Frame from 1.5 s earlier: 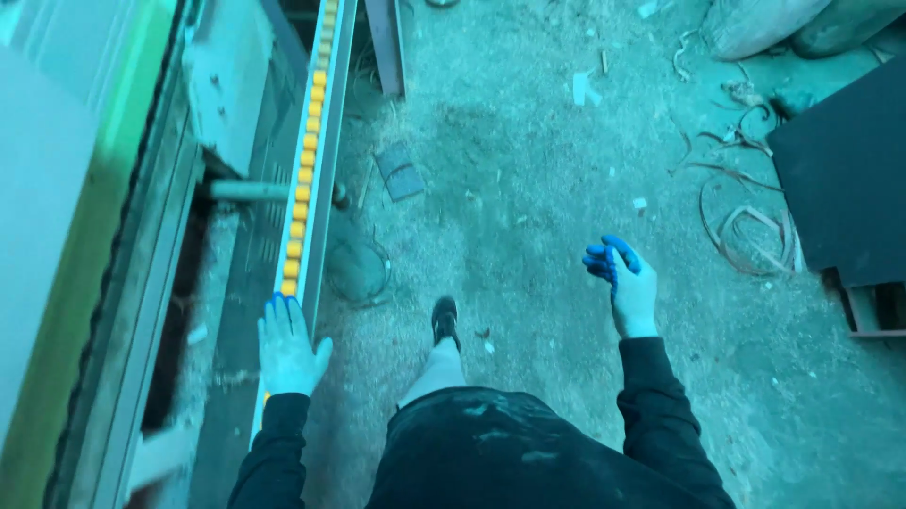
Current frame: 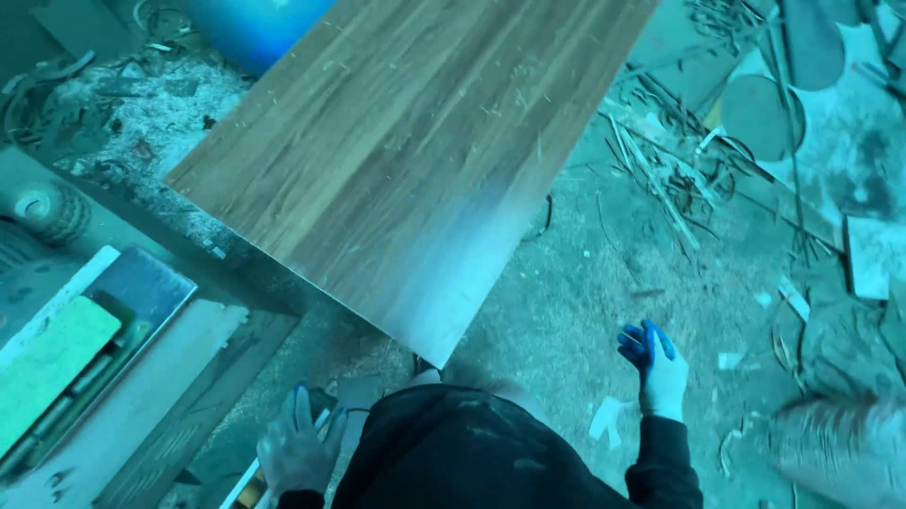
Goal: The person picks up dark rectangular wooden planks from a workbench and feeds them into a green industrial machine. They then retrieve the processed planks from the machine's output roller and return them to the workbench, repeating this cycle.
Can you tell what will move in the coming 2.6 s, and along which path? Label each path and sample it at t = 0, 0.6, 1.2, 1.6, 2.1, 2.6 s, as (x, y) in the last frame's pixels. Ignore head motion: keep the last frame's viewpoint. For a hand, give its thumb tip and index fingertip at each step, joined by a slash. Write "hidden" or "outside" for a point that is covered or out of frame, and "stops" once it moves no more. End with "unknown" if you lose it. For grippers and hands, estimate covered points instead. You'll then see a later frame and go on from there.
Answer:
left hand: (343, 414)/(299, 389) (355, 326)/(315, 340) (457, 271)/(423, 282) (442, 310)/(406, 330) (444, 322)/(418, 336) (442, 326)/(417, 338)
right hand: (651, 330)/(642, 321) (426, 159)/(405, 123) (414, 271)/(374, 259) (418, 292)/(383, 286) (388, 279)/(359, 269) (382, 272)/(357, 265)

